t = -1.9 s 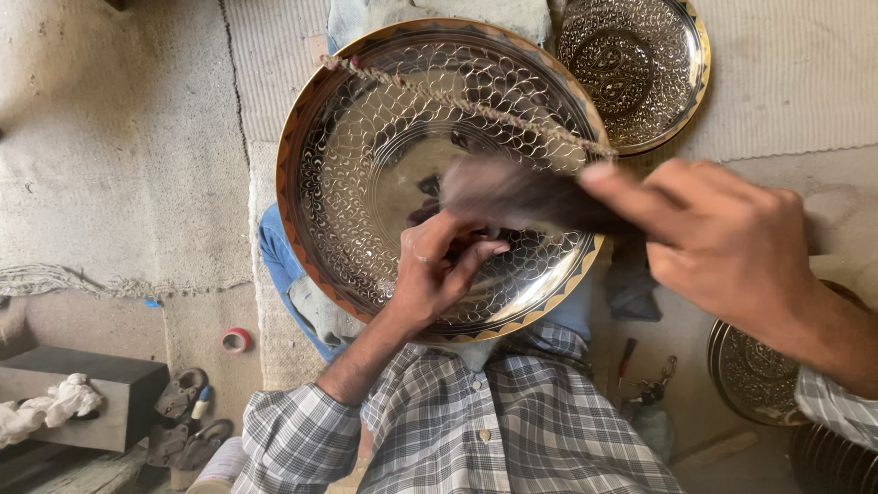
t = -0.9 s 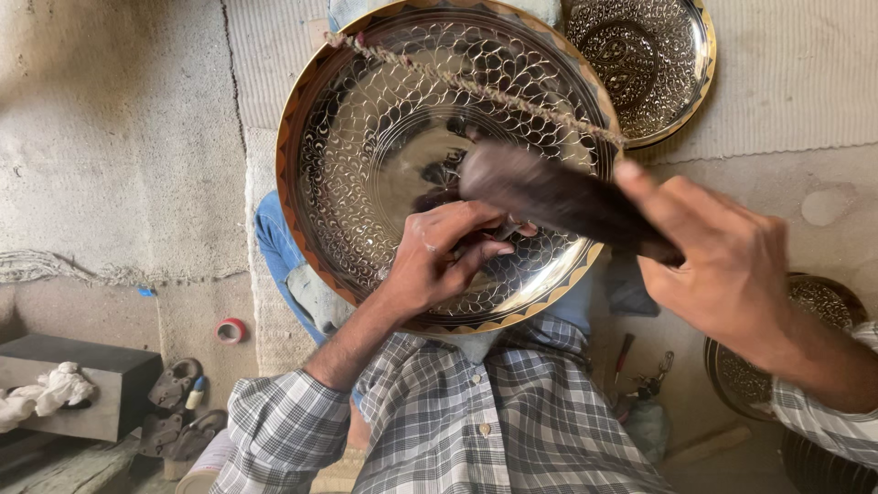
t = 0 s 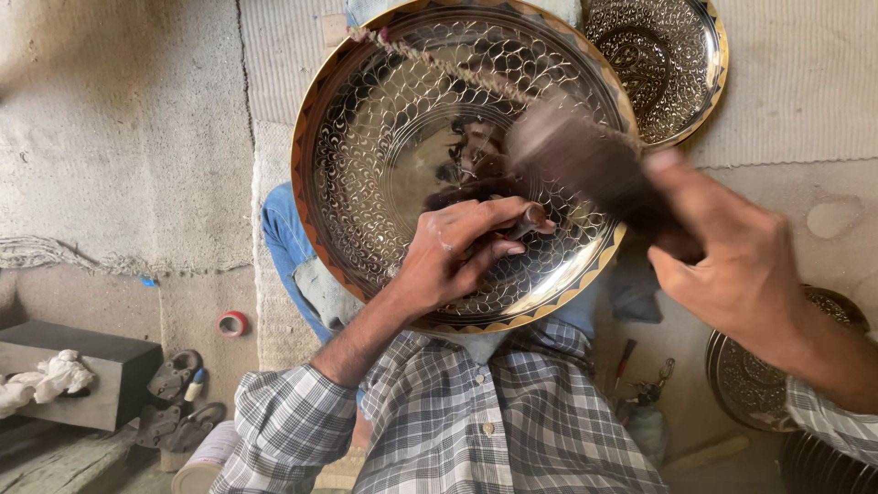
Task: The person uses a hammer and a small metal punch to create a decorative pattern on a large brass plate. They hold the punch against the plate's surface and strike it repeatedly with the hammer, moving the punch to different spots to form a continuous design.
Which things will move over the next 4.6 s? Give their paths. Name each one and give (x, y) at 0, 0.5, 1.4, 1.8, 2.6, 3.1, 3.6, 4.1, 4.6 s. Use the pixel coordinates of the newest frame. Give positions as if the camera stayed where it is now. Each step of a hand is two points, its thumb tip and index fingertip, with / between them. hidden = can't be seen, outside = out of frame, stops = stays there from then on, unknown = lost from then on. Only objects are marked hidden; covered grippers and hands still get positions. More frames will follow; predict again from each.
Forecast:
dark wooden mallet stick: (617, 185) (607, 192) (611, 213) (593, 209) (584, 209) (600, 192) (590, 196) (711, 190) (600, 228)
small metal punch: (528, 220) (515, 208) (499, 235) (504, 227) (499, 235) (511, 224) (490, 212) (504, 228) hidden
left hand: (513, 249)/(522, 203) (514, 232)/(521, 189) (503, 250)/(504, 216) (504, 248)/(510, 214) (507, 255)/(502, 219) (504, 250)/(508, 208) (498, 234)/(495, 198) (501, 254)/(505, 214) (504, 257)/(513, 228)
right hand: (652, 237)/(664, 157) (664, 234)/(658, 163) (652, 234)/(662, 182) (645, 237)/(640, 175) (637, 229)/(633, 172) (638, 229)/(628, 172) (658, 230)/(617, 177) (645, 246)/(678, 186) (645, 251)/(617, 196)

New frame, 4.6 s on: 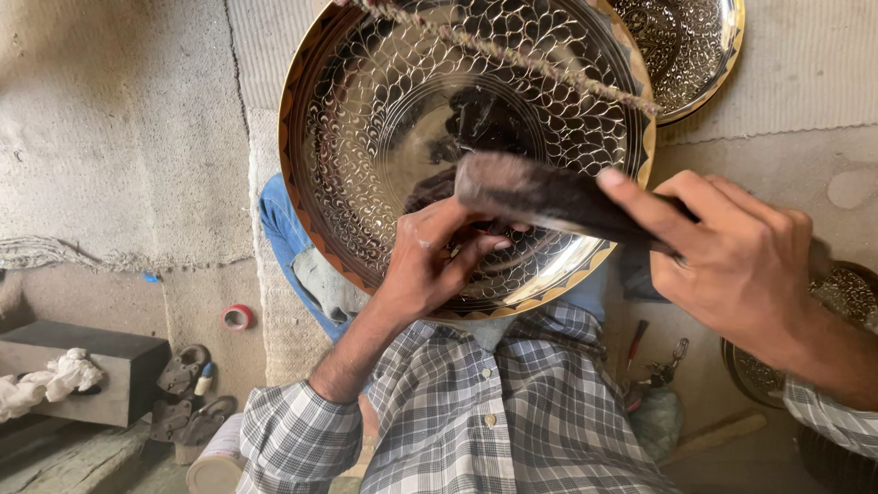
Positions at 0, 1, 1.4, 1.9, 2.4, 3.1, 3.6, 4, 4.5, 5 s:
dark wooden mallet stick: (604, 209) (604, 205) (600, 202) (597, 184) (587, 203) (582, 160) (601, 199) (598, 202) (577, 174) (588, 204)
small metal punch: hidden hidden hidden (506, 205) hidden hidden hidden hidden (465, 220) hidden
left hand: (503, 243)/(511, 212) (504, 245)/(513, 211) (503, 240)/(511, 207) (489, 231)/(496, 191) (466, 240)/(438, 206) (475, 241)/(457, 228) (475, 238)/(465, 211) (477, 241)/(465, 214) (473, 243)/(465, 208) (474, 244)/(467, 221)
right hand: (652, 231)/(622, 173) (663, 226)/(624, 166) (664, 226)/(621, 165) (654, 225)/(650, 145) (671, 218)/(593, 171) (629, 196)/(603, 123) (648, 207)/(580, 155) (657, 213)/(583, 155) (651, 212)/(575, 149) (663, 211)/(572, 170)

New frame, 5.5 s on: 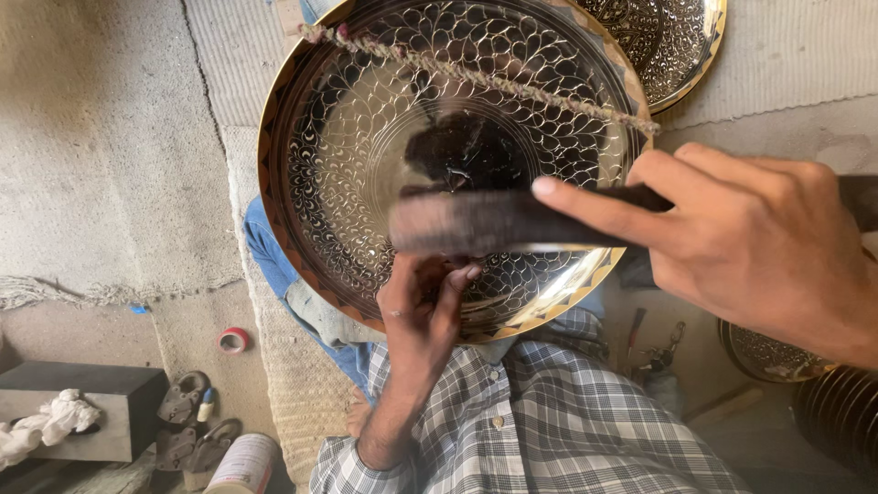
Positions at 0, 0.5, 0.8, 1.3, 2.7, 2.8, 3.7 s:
dark wooden mallet stick: (583, 218) (582, 208) (593, 226) (596, 224) (583, 192) (589, 204) (596, 216)
left hand: (462, 263)/(452, 241) (467, 273)/(436, 243) (478, 277)/(450, 243) (478, 278)/(443, 254) (482, 277)/(453, 235) (482, 277)/(449, 236) (474, 273)/(444, 236)
right hand: (661, 211)/(561, 184) (638, 240)/(581, 172) (646, 256)/(573, 202) (648, 240)/(564, 205) (658, 225)/(551, 144) (668, 232)/(550, 165) (665, 239)/(558, 185)

